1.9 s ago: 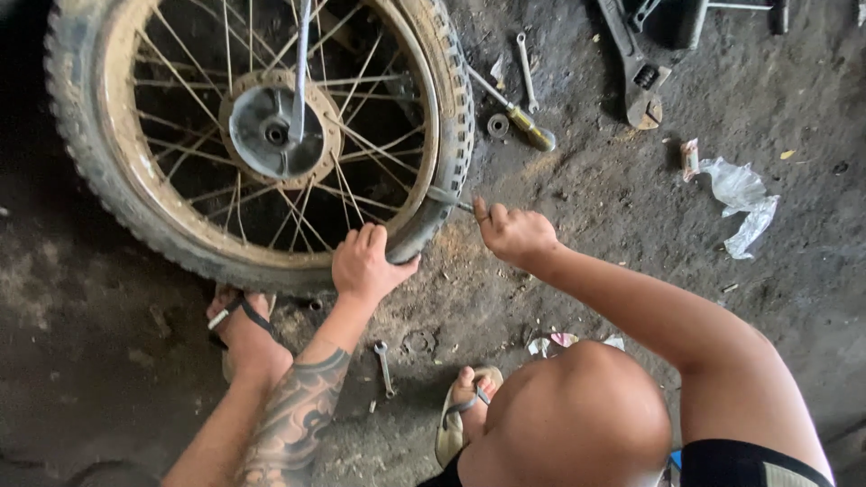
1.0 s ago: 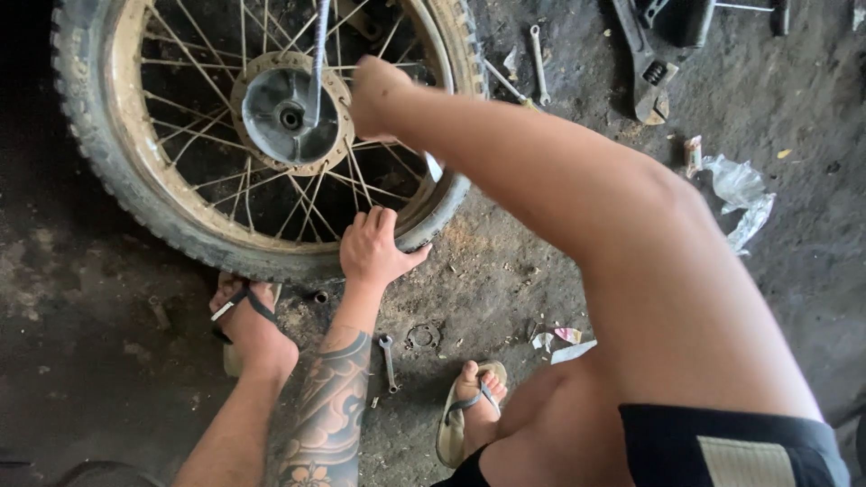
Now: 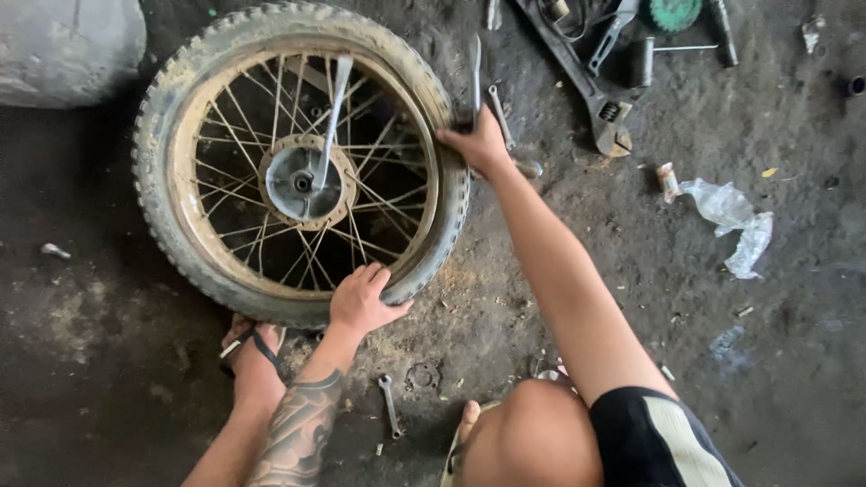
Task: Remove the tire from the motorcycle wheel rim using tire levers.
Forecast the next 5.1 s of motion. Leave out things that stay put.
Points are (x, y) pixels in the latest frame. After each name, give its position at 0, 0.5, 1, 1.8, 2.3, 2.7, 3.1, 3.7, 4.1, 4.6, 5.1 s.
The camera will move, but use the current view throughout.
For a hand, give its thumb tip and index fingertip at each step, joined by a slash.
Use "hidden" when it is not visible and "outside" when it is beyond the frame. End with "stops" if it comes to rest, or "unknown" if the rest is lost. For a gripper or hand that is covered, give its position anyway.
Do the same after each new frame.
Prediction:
spoked motorcycle wheel with tire: (303, 169) (339, 190) (339, 193) (337, 192) (336, 189) (335, 192) (335, 190) (339, 191) (335, 190) (344, 190) (349, 190)
steel tire lever: (475, 88) (501, 275) (488, 289) (492, 285) (497, 274) (499, 270) (497, 266) (465, 244) (462, 173) (538, 280) (546, 272)
left hand: (407, 303)/(386, 284) (402, 346)/(386, 314) (412, 341)/(391, 310) (416, 337)/(391, 314) (413, 339)/(390, 313) (414, 338)/(390, 313) (415, 338)/(391, 314) (419, 336)/(392, 310) (414, 339)/(387, 313) (428, 339)/(406, 318) (451, 335)/(426, 309)
right hand: (437, 138)/(468, 112) (518, 289)/(521, 292) (515, 322)/(495, 296) (524, 320)/(501, 290) (525, 302)/(509, 276) (532, 298)/(510, 274) (532, 294)/(507, 265) (440, 206)/(442, 214) (483, 195)/(494, 192) (537, 307)/(552, 296) (489, 243)/(509, 222)

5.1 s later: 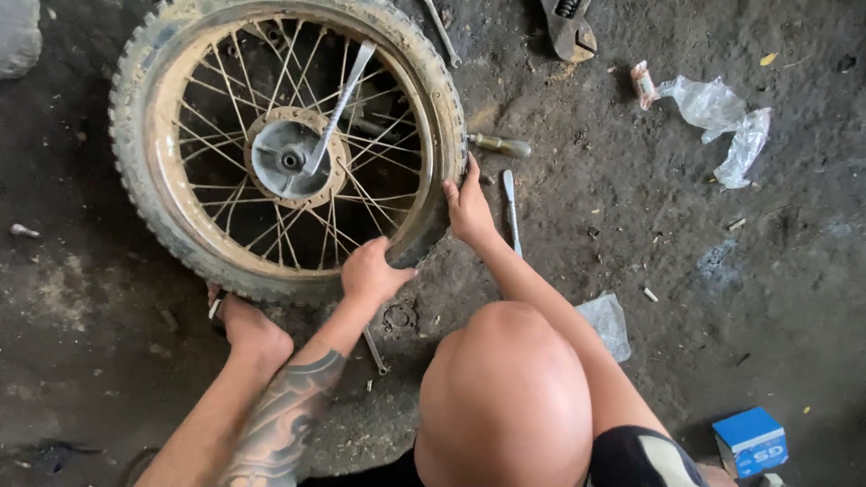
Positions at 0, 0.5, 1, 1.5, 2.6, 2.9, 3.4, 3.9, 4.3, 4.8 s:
spoked motorcycle wheel with tire: (288, 146) (306, 153) stops
steel tire lever: (513, 212) (513, 212) (513, 212) (514, 216) (486, 165) (497, 169) (487, 160) (477, 172) (505, 227) (503, 249)
left hand: (418, 284)/(392, 261) (417, 288)/(398, 273) (419, 293)/(400, 276) (417, 296)/(396, 277) (427, 288)/(400, 276) (427, 290)/(402, 278) (425, 291)/(398, 276) (422, 287)/(396, 274) (407, 301)/(385, 279) (411, 307)/(391, 291)
right hand: (447, 186)/(470, 160) (427, 257)/(417, 245) (431, 256)/(417, 254) (504, 239)/(528, 230) (520, 188)/(522, 185) (527, 187)/(516, 169) (546, 170)/(516, 164) (518, 205)/(497, 179) (509, 246)/(509, 234) (514, 275)/(525, 269)

